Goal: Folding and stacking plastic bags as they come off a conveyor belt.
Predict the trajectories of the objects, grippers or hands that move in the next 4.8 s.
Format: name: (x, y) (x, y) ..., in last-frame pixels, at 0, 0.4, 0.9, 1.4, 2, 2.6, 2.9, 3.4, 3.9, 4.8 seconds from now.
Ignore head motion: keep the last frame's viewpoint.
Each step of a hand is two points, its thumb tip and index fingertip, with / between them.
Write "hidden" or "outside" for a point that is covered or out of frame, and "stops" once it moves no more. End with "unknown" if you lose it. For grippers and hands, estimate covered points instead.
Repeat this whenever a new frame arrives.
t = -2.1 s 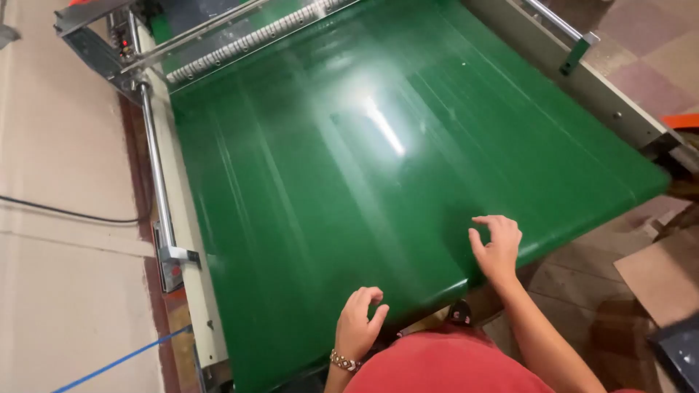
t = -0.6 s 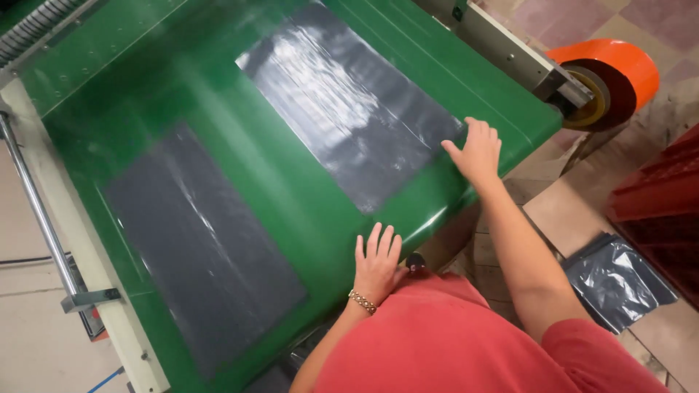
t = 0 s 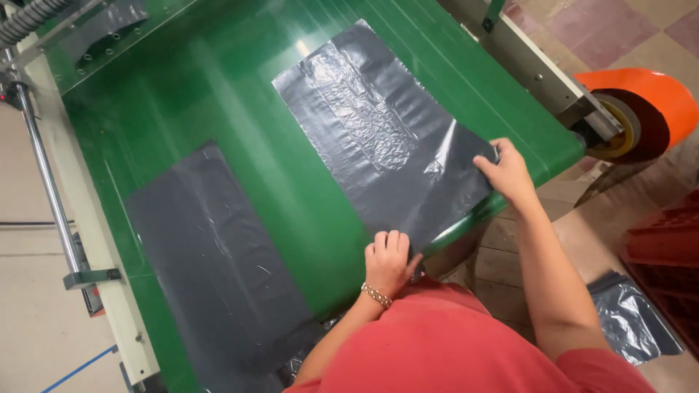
dark gray plastic bag: (382, 136) (380, 162) (378, 158) (383, 156) (380, 158) (378, 180) (382, 179) (384, 178) (404, 185) (402, 183)
left hand: (419, 253)/(403, 241) (360, 270)/(356, 269) (309, 141)/(307, 147) (316, 142)/(309, 149) (332, 149)/(358, 152) (319, 184)/(306, 177) (394, 187)/(381, 160) (355, 223)/(349, 220) (355, 169)/(374, 193) (352, 290)/(320, 261)
right hand: (470, 165)/(483, 152) (494, 190)/(479, 180) (415, 109)/(425, 104) (413, 104)/(423, 83) (398, 104)/(395, 93) (432, 195)/(431, 183) (363, 182)/(365, 152) (388, 195)/(383, 169) (417, 217)/(408, 216) (353, 277)/(337, 262)

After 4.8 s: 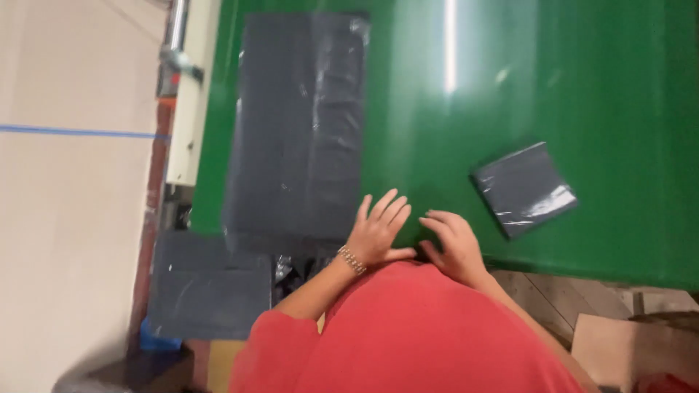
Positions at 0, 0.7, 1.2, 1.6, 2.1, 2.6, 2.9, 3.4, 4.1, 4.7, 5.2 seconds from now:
dark gray plastic bag: (298, 131) (293, 133) (312, 89) (317, 87) (312, 80) (297, 105) (289, 101) (291, 101) (304, 135) (331, 131) (443, 174)
left hand: (417, 252)/(409, 208) (226, 230)/(235, 214) (248, 32)/(241, 28) (265, 24)/(258, 21) (277, 41)/(289, 48) (233, 76)/(244, 77) (247, 88)/(228, 69) (273, 116)/(256, 78) (292, 134)/(295, 145) (310, 115)/(299, 107) (414, 155)/(406, 142)
right hand: (423, 241)/(423, 219) (323, 235)/(316, 223) (347, 46)/(350, 47) (350, 30)/(367, 10) (350, 34)/(354, 16) (338, 120)/(330, 117) (321, 123)/(329, 115) (305, 111)/(325, 72) (299, 176)/(290, 166) (341, 146)/(341, 144) (449, 182)/(479, 178)

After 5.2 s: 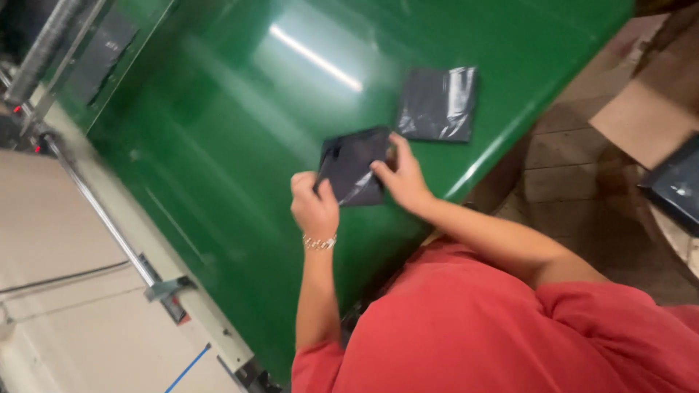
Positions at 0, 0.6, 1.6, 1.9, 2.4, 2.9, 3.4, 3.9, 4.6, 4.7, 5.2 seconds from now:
dark gray plastic bag: (354, 166) (460, 85) outside outside outside outside outside outside stops
left hand: (325, 177)/(313, 176) (407, 96)/(396, 104) (513, 133)/(508, 116) (494, 151)/(491, 139) (474, 159)/(471, 147) (473, 157)/(469, 146) (452, 170)/(448, 164) (405, 212)/(398, 221) (334, 273)/(330, 278) (334, 272)/(329, 279) (337, 286)/(337, 291)
right hand: (373, 162)/(389, 136) (457, 101)/(481, 63) outside outside outside (684, 153)/outside (679, 152)/outside (529, 131)/(528, 131) (388, 193)/(385, 176) (388, 193)/(385, 176) (402, 228)/(418, 239)

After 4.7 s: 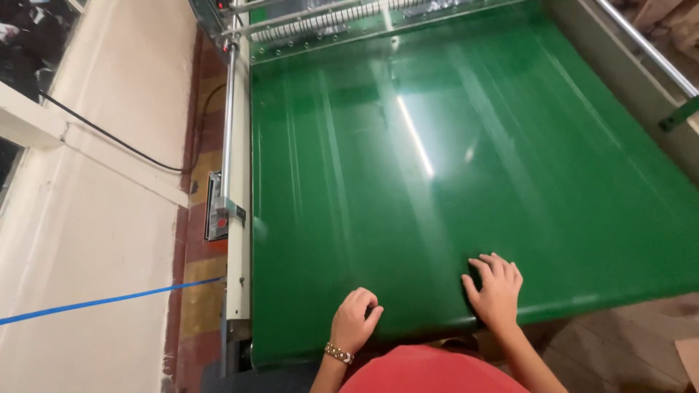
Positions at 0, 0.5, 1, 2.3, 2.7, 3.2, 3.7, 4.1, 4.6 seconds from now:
dark gray plastic bag: hidden hidden (531, 27) (546, 183) (559, 182) (556, 208) (516, 208) (521, 201) (532, 217)
left hand: (380, 307)/(373, 309) (399, 319)/(396, 324) (399, 317)/(392, 319) (534, 319)/(539, 294) (529, 298)/(525, 295) (478, 233)/(478, 232) (454, 183)/(442, 184) (494, 187)/(479, 176) (455, 182)/(487, 193)
right hand: (465, 277)/(473, 262) (526, 313)/(524, 332) outside (619, 272)/(647, 274) (655, 246)/(670, 219) (619, 232)/(622, 225) (558, 172)/(565, 171) (545, 177)/(559, 154) (572, 199)/(577, 188)

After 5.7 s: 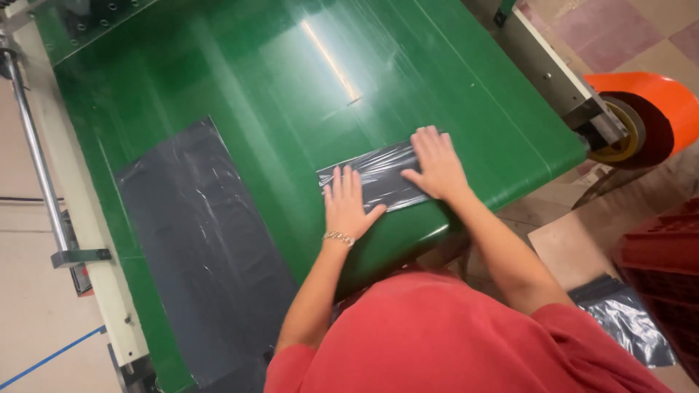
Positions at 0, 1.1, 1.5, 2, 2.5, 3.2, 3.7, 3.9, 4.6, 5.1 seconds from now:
dark gray plastic bag: (384, 178) (409, 181) (402, 179) stops
dark gray plastic bag: (205, 251) (205, 251) (205, 251) (203, 255) (188, 262) (228, 224) (216, 230) (219, 230) (217, 253) (217, 256)
left hand: (384, 211)/(357, 175) (378, 170)/(365, 177) (349, 238)/(324, 217) (236, 371)/(217, 342) (181, 384)/(183, 377) (131, 225)/(128, 227) (188, 237)/(178, 229) (198, 237)/(195, 234) (144, 285)/(153, 276) (217, 265)/(188, 244)
right hand: (402, 174)/(413, 137) (427, 203)/(426, 193) (376, 251)/(369, 240) (296, 339)/(261, 322) (275, 318)/(272, 314) (212, 168)/(217, 158) (214, 180)/(211, 154) (212, 178)/(214, 162) (250, 247)/(237, 245) (204, 267)/(194, 228)

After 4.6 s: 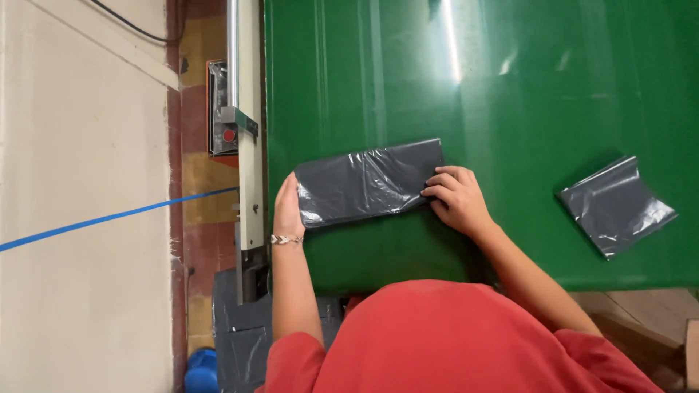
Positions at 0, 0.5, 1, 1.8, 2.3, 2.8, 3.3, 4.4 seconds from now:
dark gray plastic bag: (369, 183) (372, 187) (383, 184) (413, 193) (480, 211) (622, 210) (603, 202) outside
left hand: (289, 180)/(294, 174) (381, 200)/(363, 163) (340, 231)/(336, 231) (388, 181)/(377, 184) (481, 204)/(468, 202) (632, 182)/(614, 178) (614, 187)/(603, 165) (661, 314)/(661, 312)
right hand: (432, 200)/(426, 193) (376, 197)/(384, 152) (371, 237)/(358, 204) (436, 209)/(428, 201) (488, 242)/(506, 216) (658, 236)/outside (646, 231)/outside outside

